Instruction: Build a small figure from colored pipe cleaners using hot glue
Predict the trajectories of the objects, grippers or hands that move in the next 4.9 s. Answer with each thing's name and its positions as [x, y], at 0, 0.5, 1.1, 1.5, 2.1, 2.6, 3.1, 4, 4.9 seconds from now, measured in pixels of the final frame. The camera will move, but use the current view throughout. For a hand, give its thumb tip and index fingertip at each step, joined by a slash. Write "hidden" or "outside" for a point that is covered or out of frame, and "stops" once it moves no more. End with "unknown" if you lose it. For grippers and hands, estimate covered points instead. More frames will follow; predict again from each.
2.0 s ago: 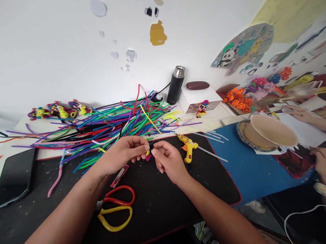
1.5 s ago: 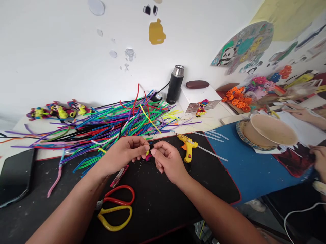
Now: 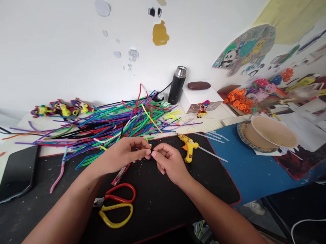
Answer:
scissors with red and yellow handles: [108, 203] [108, 203] [104, 204] [104, 203] [104, 218] [149, 174] [145, 174] [146, 168] [138, 180]
small black pipe cleaner piece: [151, 151] [145, 154] [120, 133] [114, 130] [92, 127] [104, 127] [123, 129] [133, 136] [125, 153]
left hand: [152, 151]/[150, 154] [144, 155]/[142, 159] [124, 130]/[123, 135] [115, 129]/[116, 133] [89, 128]/[95, 134] [105, 129]/[105, 130] [124, 128]/[123, 129] [134, 138]/[133, 139] [124, 156]/[123, 159]
right hand: [152, 152]/[155, 156] [147, 155]/[151, 160] [111, 218]/[112, 198] [109, 223]/[108, 207] [99, 243]/[102, 218] [147, 174]/[137, 173] [145, 179]/[134, 170] [141, 162]/[134, 164] [126, 173]/[129, 182]

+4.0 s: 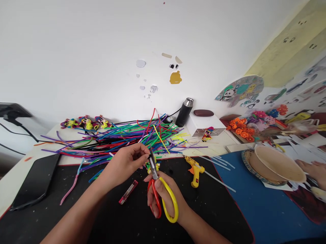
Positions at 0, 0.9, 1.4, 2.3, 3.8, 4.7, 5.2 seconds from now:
scissors with red and yellow handles: [157, 186] [148, 199] [112, 227] [129, 222] stops
small black pipe cleaner piece: [150, 154] [140, 169] [135, 149] [157, 160] [165, 166] [166, 168] [166, 169]
left hand: [151, 155]/[149, 156] [139, 172]/[138, 175] [138, 150]/[138, 147] [159, 160]/[155, 158] [170, 165]/[162, 172] [168, 172]/[167, 166] [164, 172]/[166, 171]
right hand: [156, 178]/[146, 181] [140, 189]/[138, 201] outside/[113, 227] [161, 167]/[160, 163] [168, 166]/[166, 169] [167, 167]/[168, 172] [167, 167]/[168, 174]

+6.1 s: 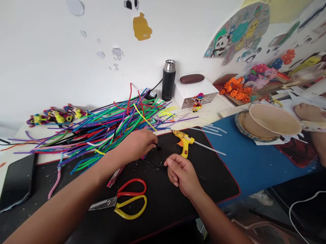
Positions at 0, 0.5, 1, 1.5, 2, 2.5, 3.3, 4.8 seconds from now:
small black pipe cleaner piece: [156, 145] [160, 146] [160, 147] [159, 148] [159, 148] [159, 148] hidden [149, 161]
left hand: [155, 145]/[156, 147] [158, 143]/[162, 146] [157, 141]/[162, 144] [157, 140]/[161, 141] [140, 141]/[142, 142] [122, 156]/[127, 155] [113, 177]/[122, 172] [144, 168]/[146, 163]
right hand: [167, 159]/[165, 167] [158, 164]/[160, 170] [156, 167]/[158, 172] [155, 169]/[157, 175] [154, 169]/[155, 175] [164, 158]/[163, 157] [162, 150]/[160, 148] [146, 161]/[150, 165]

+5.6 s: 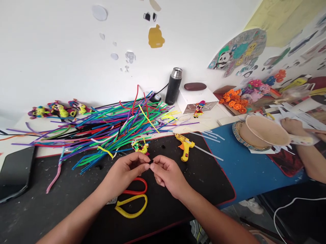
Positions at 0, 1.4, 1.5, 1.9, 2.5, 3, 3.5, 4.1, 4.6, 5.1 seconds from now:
yellow hot glue gun: [185, 145] [185, 145] [185, 145] [185, 145] [185, 143] [189, 146] [182, 152] [168, 147] [157, 141] [156, 141]
small black pipe cleaner piece: [151, 162] [148, 172] [148, 170] [165, 166] hidden hidden hidden [139, 141] [131, 135] [131, 135]
left hand: [151, 165]/[150, 163] [149, 174]/[146, 181] [150, 173]/[146, 181] [167, 168]/[163, 174] [193, 156]/[186, 160] [193, 171]/[191, 178] [182, 182]/[180, 189] [138, 137]/[136, 145] [129, 134]/[128, 140] [129, 135]/[128, 140]
right hand: [149, 164]/[152, 168] [147, 168]/[150, 173] [147, 168]/[150, 173] [181, 151]/[178, 155] [192, 147]/[193, 156] [190, 154]/[187, 158] [177, 158]/[172, 153] [164, 146]/[156, 151] [149, 140]/[147, 155] [149, 142]/[152, 161]

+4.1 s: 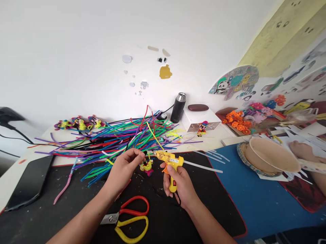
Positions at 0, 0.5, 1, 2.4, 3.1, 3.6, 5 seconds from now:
yellow hot glue gun: [172, 165] [161, 157] [160, 157] [161, 158] [161, 158] [161, 159] [188, 170]
small black pipe cleaner piece: [145, 156] [138, 149] [138, 149] [138, 150] [138, 150] [137, 149] [160, 163]
left hand: [146, 152]/[143, 160] [138, 149]/[136, 155] [138, 150]/[136, 155] [137, 150]/[136, 154] [138, 150]/[136, 154] [136, 150]/[134, 154] [161, 163]/[158, 171]
right hand: [168, 163]/[161, 167] [155, 156]/[152, 171] [155, 158]/[156, 178] [155, 158]/[157, 181] [154, 159]/[157, 182] [155, 159]/[156, 180] [191, 171]/[192, 188]

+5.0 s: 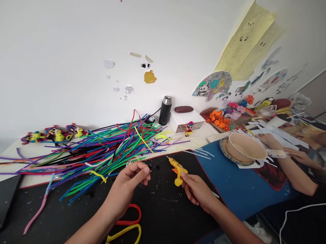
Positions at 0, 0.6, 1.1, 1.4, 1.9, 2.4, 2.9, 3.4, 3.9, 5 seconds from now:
small black pipe cleaner piece: [150, 167] [152, 174] [152, 173] [153, 172] [152, 171] [150, 171] [149, 175] [144, 183] [145, 185] [147, 183]
left hand: [150, 167]/[148, 176] [152, 172]/[151, 180] [154, 173]/[151, 181] [155, 171]/[150, 181] [153, 170]/[149, 174] [151, 172]/[147, 175] [148, 176]/[146, 174] [144, 185]/[145, 180] [147, 187]/[145, 185] [124, 169]/[138, 160]
right hand: [180, 171]/[183, 187] [153, 175]/[153, 177] [153, 175]/[154, 176] [153, 174]/[154, 176] [153, 172]/[154, 175] [151, 172]/[152, 176] [150, 174]/[151, 179] [146, 183]/[148, 188] [147, 184]/[149, 189] [148, 182]/[151, 187]

